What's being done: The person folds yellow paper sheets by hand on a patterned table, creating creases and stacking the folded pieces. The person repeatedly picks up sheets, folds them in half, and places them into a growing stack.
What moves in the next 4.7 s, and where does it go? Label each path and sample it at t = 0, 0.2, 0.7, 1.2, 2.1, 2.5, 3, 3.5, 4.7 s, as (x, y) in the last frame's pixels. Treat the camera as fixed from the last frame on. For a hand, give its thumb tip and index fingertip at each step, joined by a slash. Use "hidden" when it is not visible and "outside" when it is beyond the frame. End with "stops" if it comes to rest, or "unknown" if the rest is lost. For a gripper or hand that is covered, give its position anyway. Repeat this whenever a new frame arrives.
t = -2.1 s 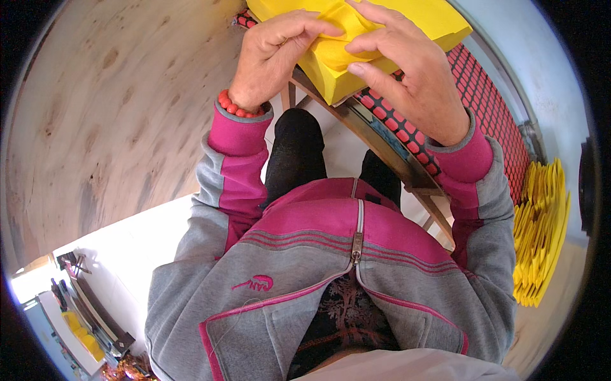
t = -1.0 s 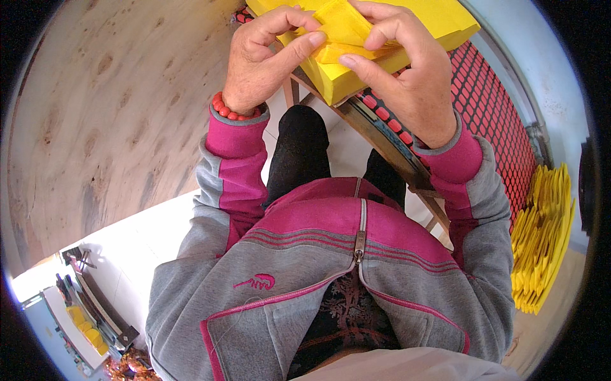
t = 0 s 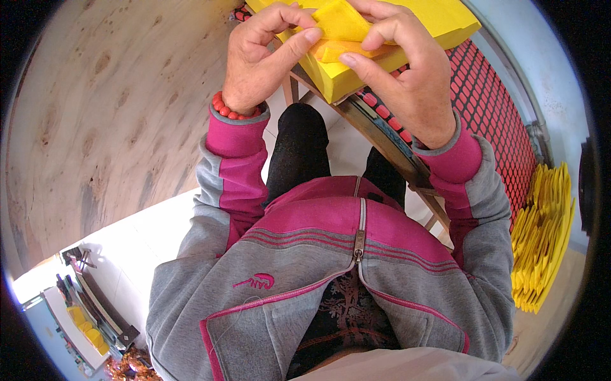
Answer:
right hand: (353, 55)/(365, 35) (352, 57)/(361, 41) (350, 60)/(360, 49) (348, 57)/(354, 47) (349, 58)/(357, 50) (346, 58)/(357, 50) (347, 59)/(361, 50) (350, 57)/(361, 48) (347, 54)/(357, 46)

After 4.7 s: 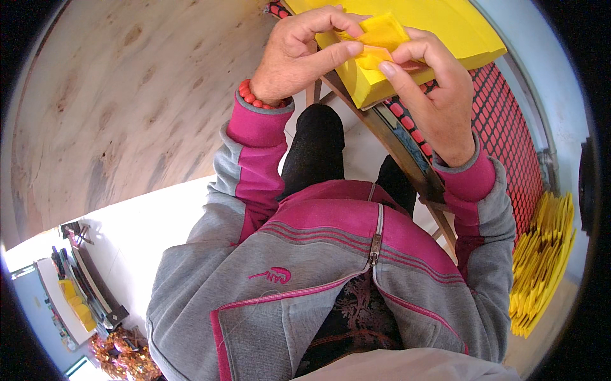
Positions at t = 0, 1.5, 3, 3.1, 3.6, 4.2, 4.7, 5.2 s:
bunch of yellow paper sheets: (382, 31) (382, 28) (357, 67) (359, 64) (408, 38) (394, 27) (388, 26) (386, 27)
left hand: (349, 48)/(353, 35) (345, 44)/(348, 38) (352, 20)/(341, 17) (350, 20)/(338, 18) (336, 37)/(354, 39) (337, 32)/(362, 36) (335, 35)/(361, 38) (344, 51)/(356, 45)
right hand: (385, 64)/(396, 58) (388, 64)/(399, 46) (390, 161)/(389, 157) (408, 152)/(414, 145) (409, 155)/(417, 150) (398, 83)/(396, 65) (393, 70)/(399, 61) (394, 68)/(400, 59)

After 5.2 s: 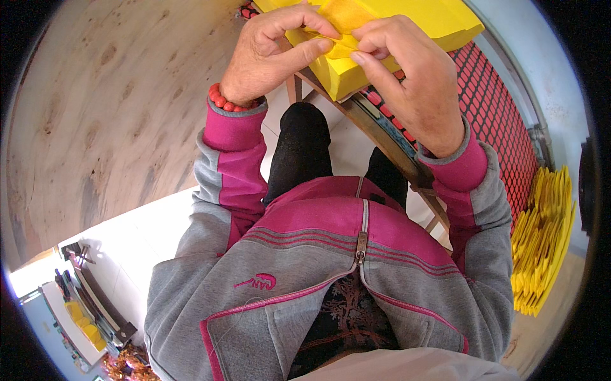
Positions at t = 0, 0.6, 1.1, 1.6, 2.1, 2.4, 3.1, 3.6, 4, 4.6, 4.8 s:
bunch of yellow paper sheets: (351, 15) (354, 16) (354, 19) (354, 19) (353, 18) (355, 21) (363, 36) (331, 46) (361, 19) (374, 16) (361, 15)
left hand: (313, 46)/(324, 38) (317, 37)/(320, 32) (327, 34)/(325, 39) (319, 39)/(322, 38) (326, 36)/(322, 38) (326, 36)/(322, 39) (320, 30)/(320, 29) (315, 14)/(308, 14) (302, 16)/(302, 14) (305, 30)/(324, 31) (301, 27)/(321, 29)
right hand: (362, 55)/(367, 45) (366, 61)/(368, 46) (360, 56)/(369, 52) (361, 57)/(370, 53) (361, 58)/(363, 41) (359, 58)/(364, 51) (349, 126)/(359, 114) (390, 132)/(400, 123) (395, 128)/(405, 118) (376, 91)/(381, 69) (358, 69)/(357, 48)

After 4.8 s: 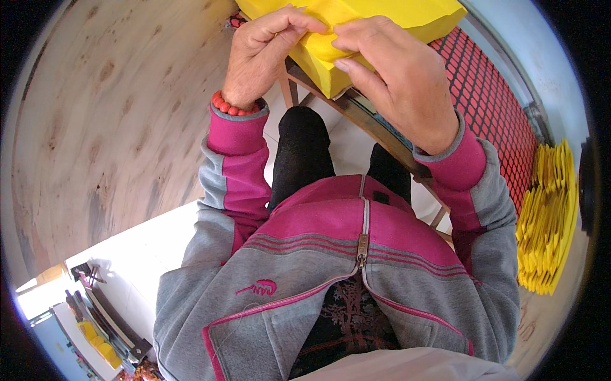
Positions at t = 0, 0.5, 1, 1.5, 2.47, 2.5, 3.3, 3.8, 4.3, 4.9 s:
bunch of yellow paper sheets: (344, 11) (339, 11) (329, 15) (328, 23) (331, 23) (331, 23) (326, 26) (326, 27) (328, 27) (334, 23)
left hand: (289, 30)/(308, 30) (290, 30)/(312, 25) (303, 41)/(305, 34) (302, 38)/(302, 32) (299, 37)/(300, 32) (299, 37)/(299, 31) (296, 42)/(305, 36) (303, 40)/(304, 40) (308, 43)/(304, 41) (309, 41)/(305, 42)
right hand: (346, 63)/(343, 43) (344, 53)/(343, 40) (344, 51)/(350, 39) (348, 51)/(352, 45) (346, 50)/(352, 39) (345, 51)/(351, 40) (342, 46)/(347, 38) (343, 48)/(350, 39) (346, 49)/(351, 39) (346, 49)/(356, 31)

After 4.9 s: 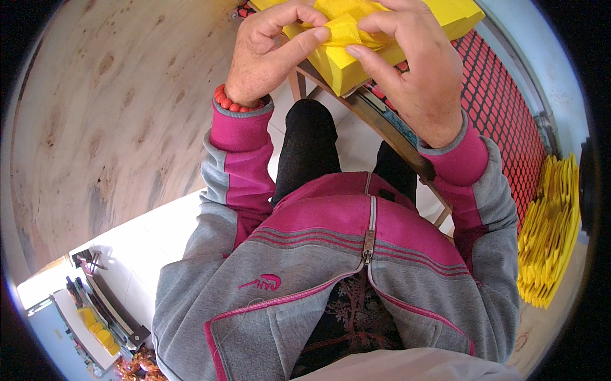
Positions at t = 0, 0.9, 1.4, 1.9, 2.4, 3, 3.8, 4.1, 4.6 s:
bunch of yellow paper sheets: (347, 17) (333, 40) (321, 43) (341, 27) (366, 12) (355, 7) (342, 20) (342, 25) (338, 24)
left hand: (320, 35)/(316, 36) (319, 28)/(314, 19) (302, 9)/(299, 4) (297, 24)/(315, 19) (303, 26)/(326, 24) (294, 22)/(314, 23) (311, 31)/(317, 26) (321, 33)/(317, 33) (305, 33)/(314, 29)
right hand: (360, 47)/(372, 28) (355, 113)/(364, 96) (404, 130)/(412, 123) (403, 124)/(410, 111) (382, 93)/(375, 76) (360, 58)/(353, 46) (359, 53)/(363, 41) (355, 50)/(358, 41) (357, 52)/(366, 42)

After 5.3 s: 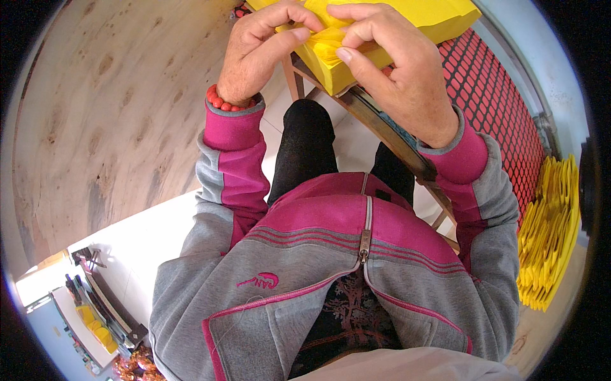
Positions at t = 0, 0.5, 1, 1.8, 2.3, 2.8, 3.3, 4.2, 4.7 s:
bunch of yellow paper sheets: (332, 23) (333, 23) (332, 22) (331, 22) (370, 7) (387, 1) outside (445, 37) (478, 111)
left hand: (285, 33)/(301, 24) (292, 37)/(306, 27) (294, 35)/(306, 28) (306, 47)/(308, 32) (315, 35)/(309, 12) (322, 37)/(338, 15) (312, 28)/(342, 7) (454, 125)/(480, 115) (491, 186)/(497, 184)
right hand: (349, 55)/(358, 43) (349, 54)/(358, 42) (348, 53)/(357, 41) (348, 53)/(357, 41) outside outside unknown

